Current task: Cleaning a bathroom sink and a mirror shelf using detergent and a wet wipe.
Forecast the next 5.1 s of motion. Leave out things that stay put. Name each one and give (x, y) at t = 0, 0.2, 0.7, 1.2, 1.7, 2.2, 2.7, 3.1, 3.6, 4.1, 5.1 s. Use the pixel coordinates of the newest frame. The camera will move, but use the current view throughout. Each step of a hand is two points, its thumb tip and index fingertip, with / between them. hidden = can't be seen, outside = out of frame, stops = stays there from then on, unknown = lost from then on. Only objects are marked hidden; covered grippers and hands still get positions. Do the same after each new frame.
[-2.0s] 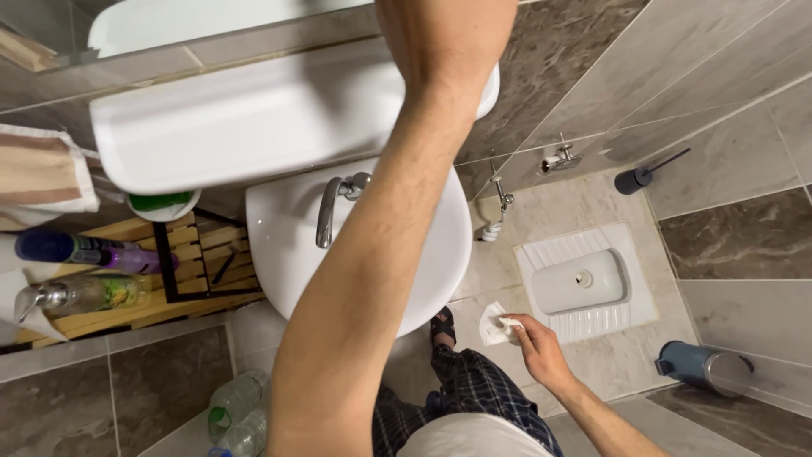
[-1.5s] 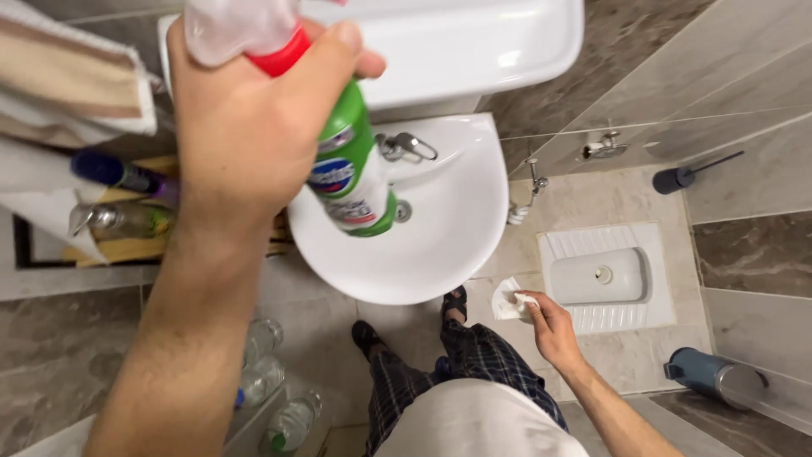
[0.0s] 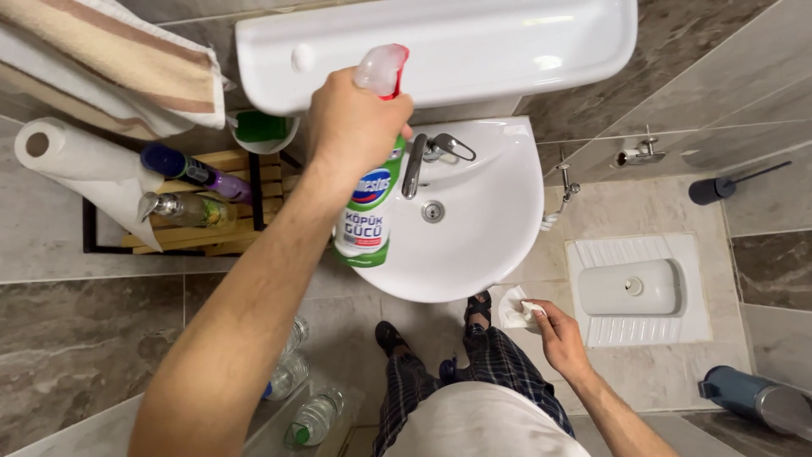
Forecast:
green detergent spray bottle: (370, 184) (394, 172) (493, 167) (551, 126) (539, 139) (522, 136) (506, 133) (493, 130) stops
white wet wipe: (518, 310) (525, 310) (536, 307) (545, 306) (581, 312) (595, 322) (594, 312) (686, 164) (628, 18) (573, 6) (458, 34)
left hand: (394, 106)/(398, 105) (416, 93)/(418, 95) (540, 83)/(530, 90) (586, 126)/(563, 107) (564, 141)/(543, 129) (549, 117)/(533, 109) (539, 124)/(520, 113) (510, 150)/(479, 117) (417, 312)/(411, 284) (386, 339)/(379, 311) (363, 361)/(359, 349)
right hand: (537, 314)/(524, 306) (543, 316)/(531, 306) (554, 313)/(542, 305) (564, 312)/(552, 306) (603, 321)/(590, 312) (615, 332)/(603, 323) (615, 320)/(602, 310) (708, 178)/(705, 160) (550, 27)/outside (505, 56)/(552, 13) (363, 52)/(408, 10)

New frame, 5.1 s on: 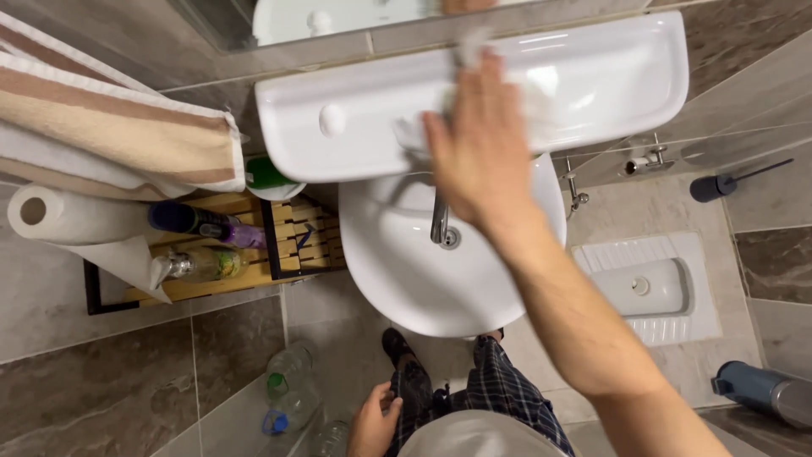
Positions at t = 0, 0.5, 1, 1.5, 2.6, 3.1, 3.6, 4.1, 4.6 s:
white wet wipe: (523, 95) (496, 115) (349, 112) (403, 108) (536, 143) (611, 141) (501, 148) (643, 83) (627, 56)
left hand: (397, 403)/(390, 388) (387, 411)/(377, 400) (381, 425)/(371, 410) (378, 425)/(368, 415) (383, 432)/(372, 423) (377, 432)/(368, 422) (387, 428)/(377, 421) (389, 424)/(378, 415) (385, 420)/(375, 411)
right hand: (421, 116)/(463, 67) (394, 130)/(436, 82) (244, 161)/(279, 97) (307, 140)/(345, 84) (440, 182)/(453, 124) (534, 155)/(533, 112) (462, 181)/(439, 140) (671, 95)/(654, 80) (657, 62)/(664, 18)

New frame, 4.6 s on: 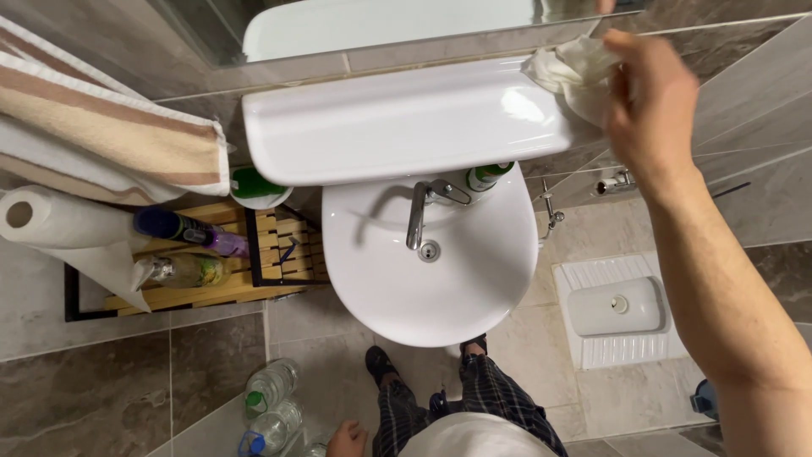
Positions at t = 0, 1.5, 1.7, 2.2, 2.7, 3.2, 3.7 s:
white wet wipe: (574, 74) (345, 167) (460, 146) (366, 155) (574, 129) (412, 162) (596, 129)
left hand: (368, 434)/(357, 425) (356, 456)/(345, 450) (364, 453)/(353, 447) (366, 449)/(356, 445) (368, 448)/(359, 442) (390, 442)/(379, 440) (377, 442)/(363, 439)
right hand: (600, 79)/(601, 40) (395, 182)/(349, 192) (498, 163)/(454, 172) (412, 176)/(370, 179) (604, 153)/(572, 147) (452, 179)/(417, 178) (614, 149)/(600, 140)

